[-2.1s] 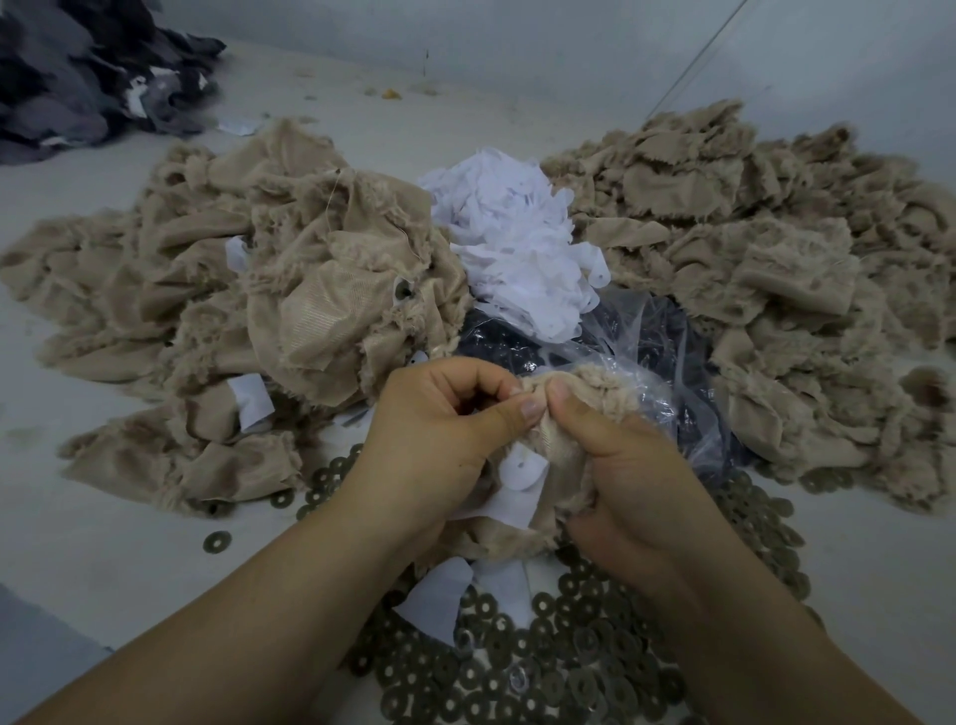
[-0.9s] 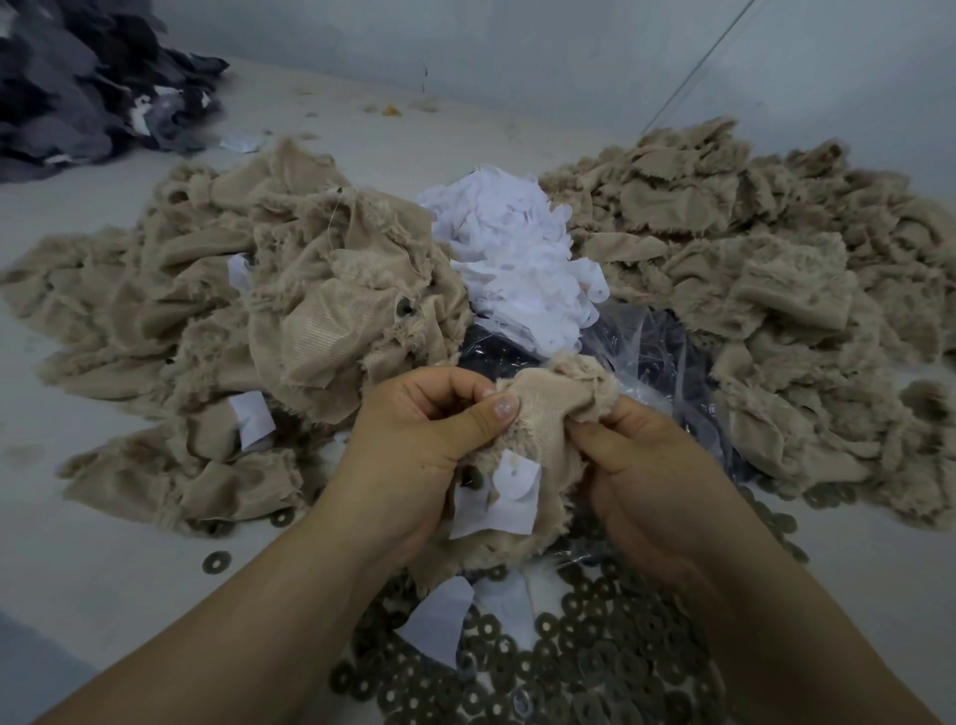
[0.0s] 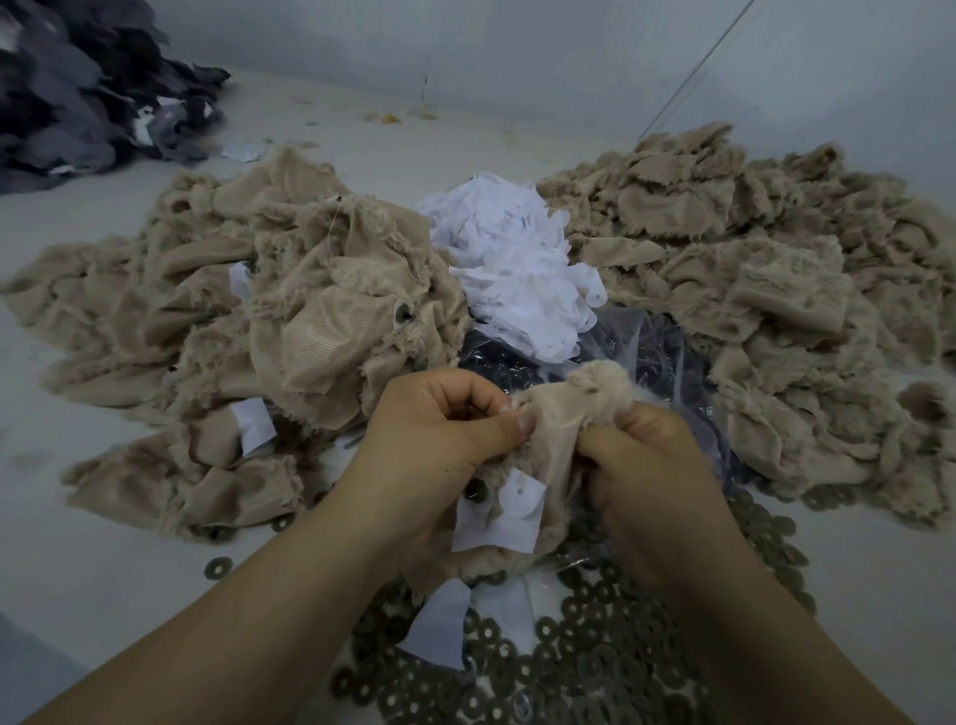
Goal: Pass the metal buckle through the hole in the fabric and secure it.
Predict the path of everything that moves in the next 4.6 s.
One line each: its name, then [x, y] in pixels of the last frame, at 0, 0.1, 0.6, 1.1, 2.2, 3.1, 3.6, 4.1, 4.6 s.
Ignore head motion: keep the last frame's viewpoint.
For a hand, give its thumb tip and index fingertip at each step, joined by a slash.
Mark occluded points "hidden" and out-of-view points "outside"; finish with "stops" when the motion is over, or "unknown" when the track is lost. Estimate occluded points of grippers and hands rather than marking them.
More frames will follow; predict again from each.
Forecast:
tan plush fabric piece with fasteners: [541, 460] [540, 460] [552, 466] [552, 468] [547, 473] [551, 475] [554, 485] stops
small white fabric patch: [517, 511] [520, 514] [533, 523] [531, 517] [522, 517] [526, 521] [529, 530] [538, 529] [536, 537]
left hand: [544, 422]/[528, 428] [539, 426]/[523, 431] [537, 427]/[531, 438] [525, 422]/[531, 436] [529, 412]/[526, 436] [536, 400]/[524, 444] [519, 399]/[524, 440] [546, 417]/[549, 451] [545, 418]/[544, 446]
right hand: [554, 431]/[539, 441] [576, 415]/[558, 448] [543, 412]/[543, 412] [547, 414]/[543, 407] [547, 419]/[536, 415] [546, 407]/[516, 420] [539, 415]/[505, 422] [549, 404]/[518, 418] [546, 407]/[499, 420]

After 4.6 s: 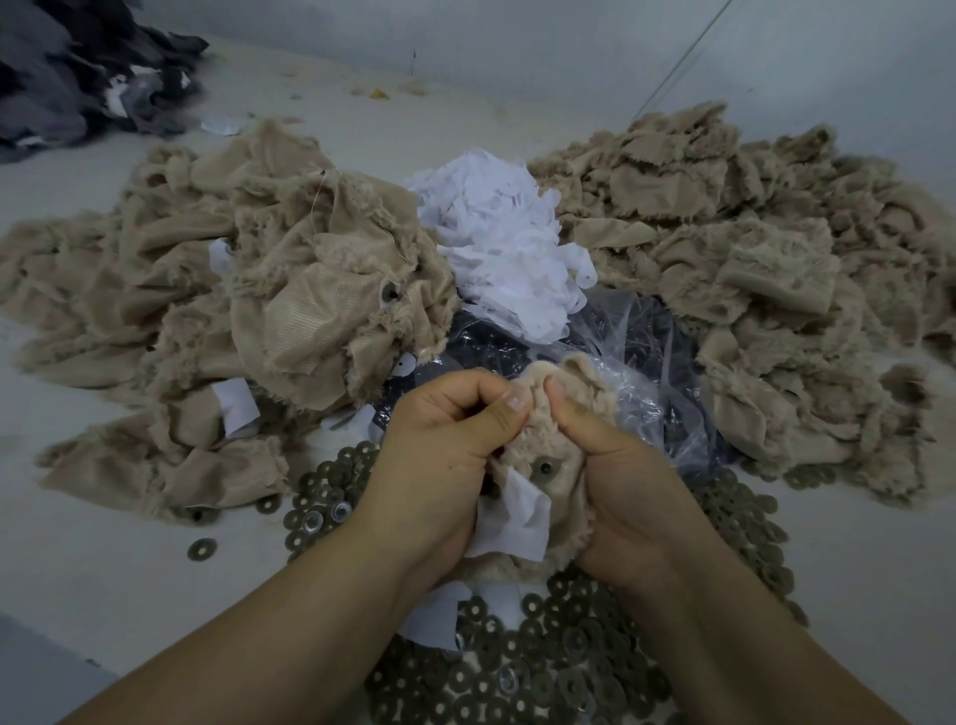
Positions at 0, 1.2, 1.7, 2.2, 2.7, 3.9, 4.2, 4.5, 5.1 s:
tan plush fabric piece with fasteners: [544, 460] [521, 440] [534, 440] [531, 433] [527, 456] [530, 449] [531, 448] [534, 478] [517, 441]
small white fabric patch: [523, 516] [497, 486] [514, 507] [499, 491] [506, 494] [515, 492] [521, 492] [502, 575] [514, 568]
left hand: [533, 397]/[532, 426] [496, 385]/[495, 408] [525, 401]/[519, 422] [517, 386]/[506, 413] [516, 394]/[530, 413] [494, 418]/[519, 384] [497, 473]/[541, 417] [526, 457]/[545, 456] [517, 563]/[544, 568]
right hand: [534, 387]/[486, 399] [539, 407]/[500, 383] [539, 418]/[525, 386] [577, 356]/[542, 365] [534, 398]/[522, 381] [548, 392]/[536, 380] [549, 396]/[537, 386] [540, 397]/[536, 380] [535, 402]/[532, 386]

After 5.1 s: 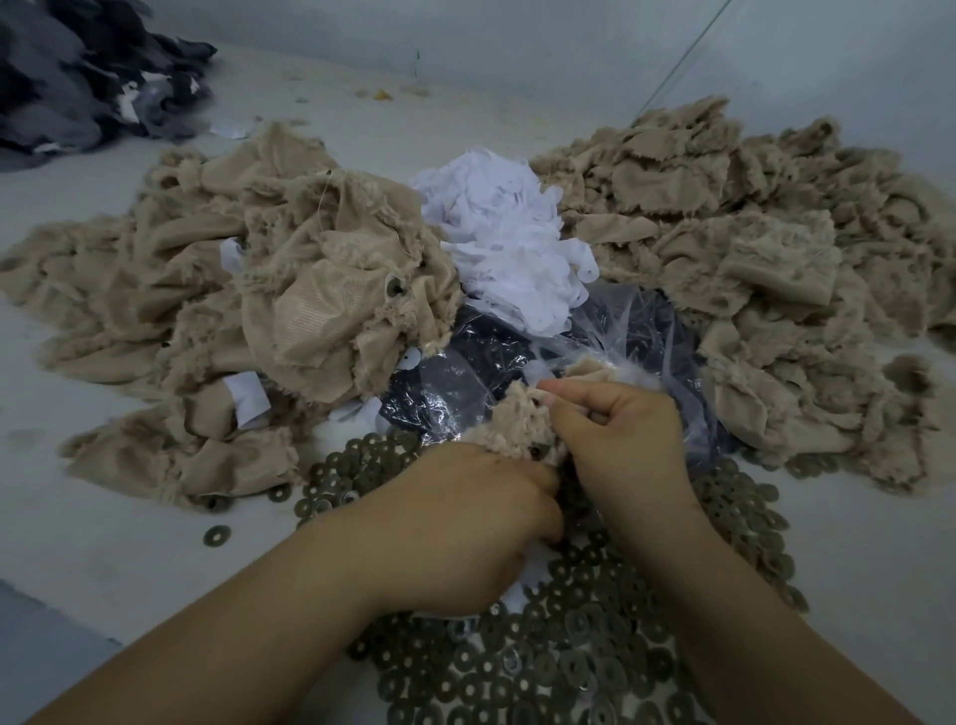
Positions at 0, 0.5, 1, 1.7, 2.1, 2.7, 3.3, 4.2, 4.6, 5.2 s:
tan plush fabric piece with fasteners: [520, 431] [522, 417] [536, 435] [525, 458] [522, 458] [527, 458] [527, 465] [530, 466] [531, 467] [538, 466]
small white fabric patch: [516, 551] [524, 548] [522, 456] [524, 439] [523, 443] stops
left hand: [520, 548]/[546, 553] [530, 520]/[549, 518] [533, 418]/[531, 437] [525, 402]/[516, 411] [518, 402]/[513, 414] [521, 400]/[520, 410] [511, 396]/[516, 421] [518, 389]/[515, 417] [516, 384]/[518, 408] [518, 389]/[527, 408]
right hand: [537, 393]/[533, 377] [544, 405]/[534, 385] [527, 399]/[526, 373] [524, 393]/[524, 378] [517, 395]/[517, 365] [524, 388]/[514, 383] [528, 386]/[523, 395] [532, 389]/[520, 390] [526, 390]/[517, 385] [530, 394]/[525, 388]

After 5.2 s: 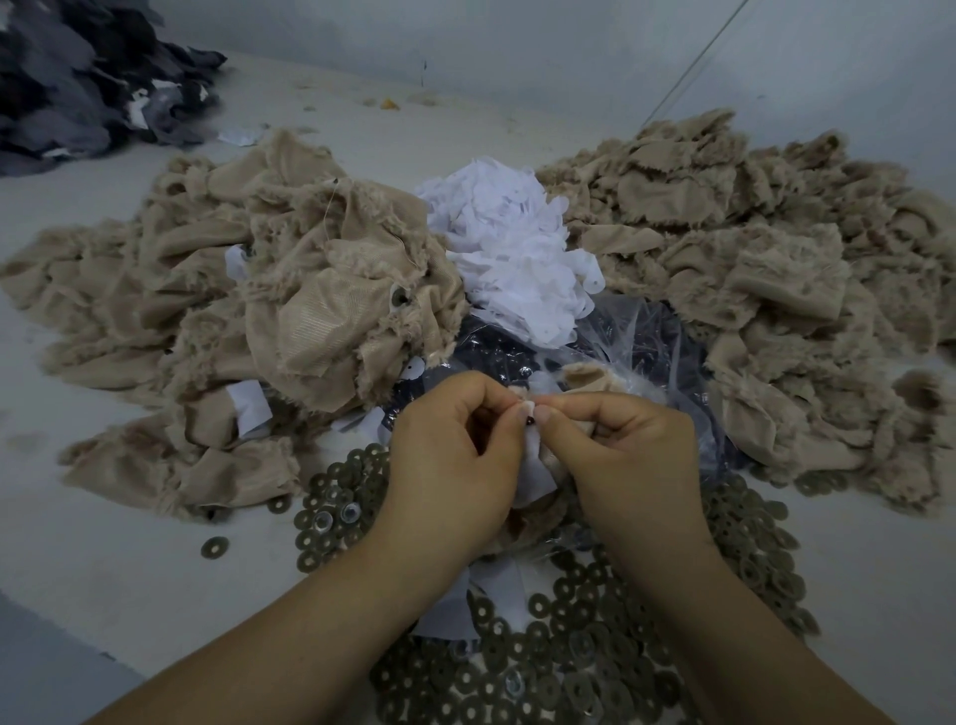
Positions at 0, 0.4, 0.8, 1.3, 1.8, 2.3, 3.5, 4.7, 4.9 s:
tan plush fabric piece with fasteners: [544, 481] [542, 478] [506, 457] [499, 460] [496, 457] [493, 461] [521, 501] [535, 501] [537, 497]
small white fabric patch: [533, 460] [529, 456] [539, 449] [531, 453] [525, 451] [522, 458] [522, 461] [526, 476] [523, 483]
left hand: [523, 401]/[533, 421] [530, 409]/[524, 405] [581, 596]/[580, 571] [589, 578]/[592, 560] [550, 558]/[554, 561] [528, 573]/[528, 584] [525, 448]/[525, 438] [522, 415]/[529, 403] [517, 414]/[523, 403]
right hand: [536, 407]/[531, 401] [543, 404]/[541, 390] [553, 405]/[552, 402] [546, 407]/[545, 403] [542, 410]/[540, 409] [537, 413]/[534, 414] [538, 405]/[535, 395] [533, 406]/[532, 395] [532, 409]/[527, 402]

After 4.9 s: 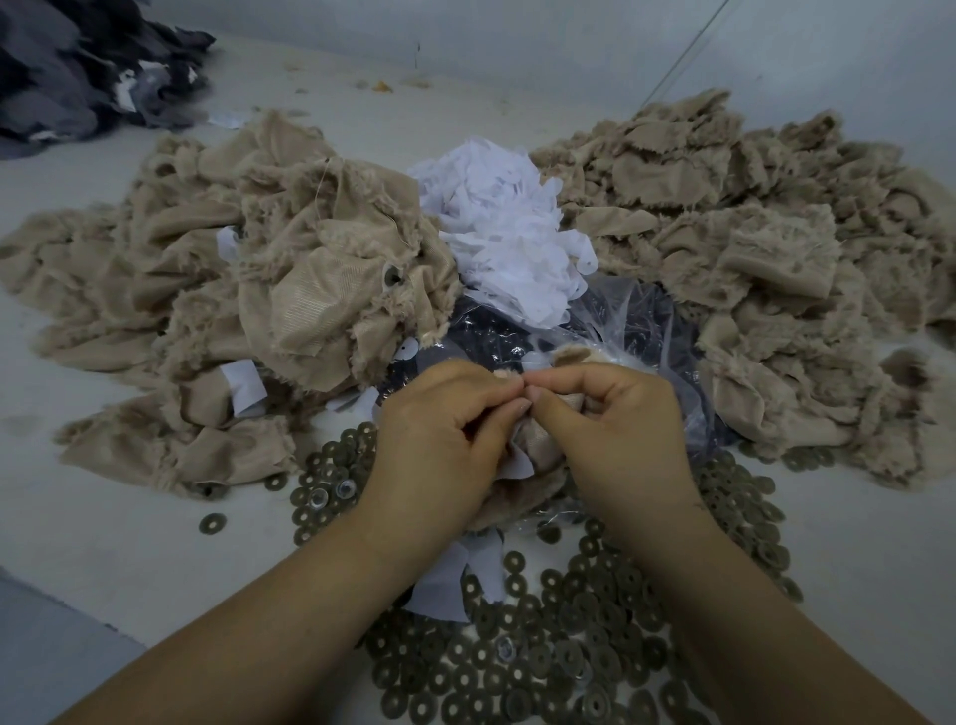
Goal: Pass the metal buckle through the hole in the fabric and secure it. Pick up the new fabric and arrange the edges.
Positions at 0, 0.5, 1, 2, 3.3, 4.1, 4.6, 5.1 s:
tan plush fabric piece with fasteners: [529, 471] [534, 460] [531, 466] [520, 477] [507, 372] [349, 246] [327, 257] [327, 257]
tan plush fabric piece: hidden hidden hidden hidden hidden [751, 358] [751, 358] [755, 328]
small white fabric patch: [515, 457] [515, 458] [505, 463] [501, 460] [471, 340] [357, 296] [297, 272] [297, 272]
metal washer: hidden hidden hidden [516, 400] [505, 315] [361, 273] [285, 251] [285, 251]
clear plastic bag of dark parts: [590, 338] [590, 338] [590, 338] [590, 338] [590, 338] [590, 338] [572, 345] [596, 341]
left hand: [509, 391]/[515, 379] [511, 399]/[518, 388] [523, 408]/[525, 392] [516, 409]/[520, 373] [469, 356]/[494, 298] [360, 280]/[333, 285] [524, 386]/[520, 391] [584, 426]/[597, 401]
right hand: [524, 386]/[519, 378] [523, 380]/[508, 391] [524, 390]/[508, 407] [521, 391]/[501, 387] [473, 427]/[546, 297] [482, 407]/[469, 378] [619, 344]/[614, 335] [711, 360]/[715, 368]

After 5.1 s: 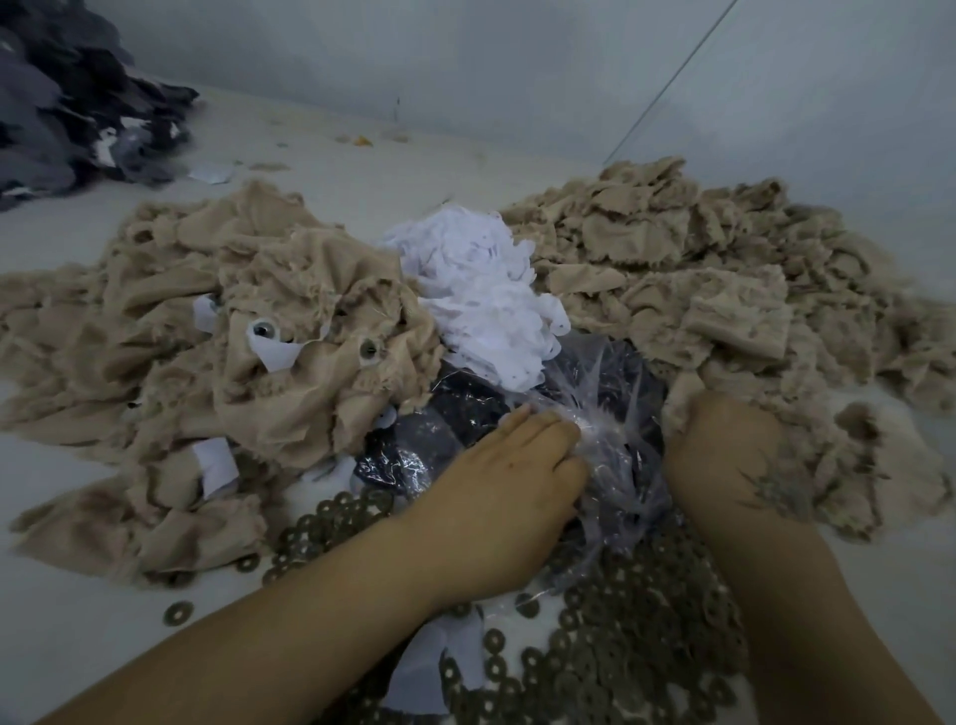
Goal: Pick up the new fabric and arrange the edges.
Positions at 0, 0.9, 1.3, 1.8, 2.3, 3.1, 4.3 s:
tan plush fabric piece: [717, 401] [453, 515] [434, 518] [445, 499] [443, 521] [467, 503] [473, 504]
clear plastic bag of dark parts: [568, 419] [588, 424] stops
left hand: [560, 494]/[573, 468] [444, 403]/[458, 397] [428, 414]/[436, 400] [420, 422]/[437, 424] [424, 392]/[449, 410] [432, 379]/[418, 397] [441, 400]/[431, 458]
right hand: [680, 424]/[684, 430] [455, 484]/[460, 450] [469, 478]/[449, 462] [516, 435]/[481, 424] [488, 432]/[440, 444] [504, 424]/[462, 424] [503, 435]/[457, 441]

